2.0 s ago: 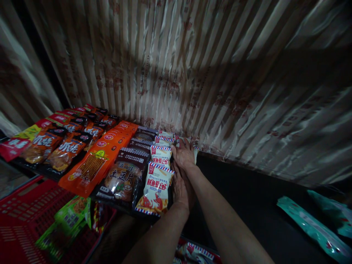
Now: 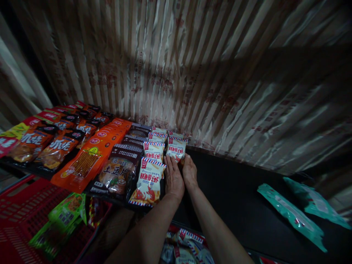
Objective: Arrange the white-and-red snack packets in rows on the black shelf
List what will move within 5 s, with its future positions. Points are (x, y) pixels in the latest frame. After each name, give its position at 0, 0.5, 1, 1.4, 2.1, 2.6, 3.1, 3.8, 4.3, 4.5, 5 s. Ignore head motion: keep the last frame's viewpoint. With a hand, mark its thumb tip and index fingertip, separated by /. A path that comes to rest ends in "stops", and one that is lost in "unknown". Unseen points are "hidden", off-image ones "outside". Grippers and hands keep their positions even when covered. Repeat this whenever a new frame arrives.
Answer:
left hand: (174, 170)/(174, 156) (174, 170)/(173, 157) (174, 170)/(174, 158) (175, 169)/(173, 158) outside/(204, 263) outside outside unknown

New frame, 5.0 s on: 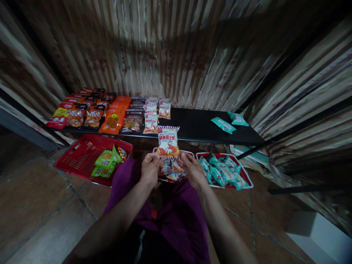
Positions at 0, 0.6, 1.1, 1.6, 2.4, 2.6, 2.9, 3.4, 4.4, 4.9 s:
white-and-red snack packet: (168, 142) (168, 155) (170, 156) (173, 158) (177, 156) (177, 155) (177, 155) (183, 149) (176, 159) (176, 157)
left hand: (161, 153)/(157, 156) (163, 137)/(161, 133) (168, 133)/(168, 136) (171, 137)/(169, 141) (171, 140)/(169, 141) (169, 139)/(167, 140) (165, 138)/(164, 137) (179, 146)/(182, 145) (177, 169)/(176, 151) (176, 167)/(176, 153)
right hand: (182, 152)/(180, 152) (177, 165)/(176, 164) (180, 168)/(179, 167) (183, 168)/(185, 169) (186, 166)/(188, 167) (186, 167)/(189, 167) (186, 166)/(188, 168) (182, 169)/(180, 161) (179, 144)/(179, 142) (180, 138)/(179, 139)

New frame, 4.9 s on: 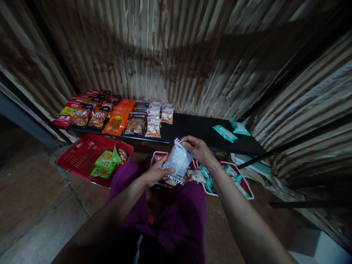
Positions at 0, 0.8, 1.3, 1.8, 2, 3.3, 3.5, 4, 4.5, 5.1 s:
white-and-red snack packet: (177, 161) (175, 161) (175, 159) (171, 155) (171, 156) (170, 150) (171, 149) (172, 153) (172, 155) (174, 154)
left hand: (176, 171)/(177, 157) (172, 169)/(171, 156) (173, 168)/(172, 159) (171, 163)/(166, 148) (170, 163)/(166, 149) (175, 174)/(171, 148) (174, 167)/(171, 152) (173, 164)/(175, 154) (170, 167)/(174, 154) (169, 161)/(170, 150)
right hand: (181, 143)/(180, 144) (185, 147)/(185, 147) (183, 141)/(183, 142) (181, 154)/(179, 147) (181, 154)/(177, 150) (175, 159)/(176, 145) (177, 161)/(175, 148) (175, 164)/(172, 154) (178, 162)/(174, 157) (180, 157)/(175, 152)

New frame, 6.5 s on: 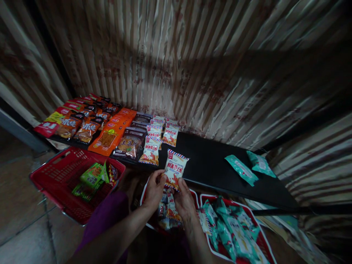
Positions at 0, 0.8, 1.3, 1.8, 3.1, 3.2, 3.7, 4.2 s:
white-and-red snack packet: (174, 169) (176, 155) (176, 146) (175, 141) (172, 140) stops
left hand: (164, 176)/(165, 172) (169, 163)/(168, 155) (172, 157)/(170, 146) (172, 155)/(169, 144) (171, 154)/(168, 145) stops
right hand: (179, 179)/(177, 175) (180, 161)/(181, 160) (179, 153)/(182, 152) (178, 149)/(180, 148) (176, 146)/(176, 146) stops

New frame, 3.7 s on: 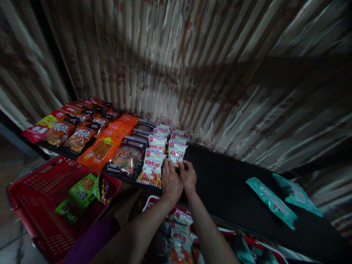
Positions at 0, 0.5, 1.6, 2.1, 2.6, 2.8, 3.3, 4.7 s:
left hand: (175, 173)/(171, 160) (175, 173)/(171, 160) (176, 173)/(172, 160) (170, 174)/(171, 162) (170, 174)/(172, 161) (170, 173)/(171, 161) (171, 173)/(172, 160) (153, 179)/(155, 166)
right hand: (182, 163)/(182, 162) (182, 163)/(182, 162) (183, 158)/(185, 150) (170, 147)/(172, 141) (170, 148)/(172, 141) (172, 148)/(175, 141) (172, 149)/(175, 142) (161, 161)/(160, 154)

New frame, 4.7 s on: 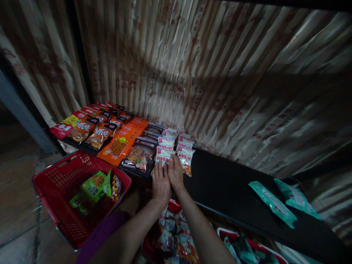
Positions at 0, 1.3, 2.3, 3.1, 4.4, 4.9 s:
white-and-red snack packet: hidden hidden (187, 238) (181, 230) (182, 236) (183, 245)
left hand: (164, 176)/(166, 165) (164, 174)/(163, 161) (153, 234)/(158, 239) (162, 237)/(159, 240) (176, 241)/(173, 226) (175, 251)/(172, 229)
right hand: (172, 160)/(171, 154) (168, 158)/(169, 151) (187, 250)/(191, 239) (185, 242)/(184, 235) (201, 249)/(205, 235) (205, 232)/(200, 225)

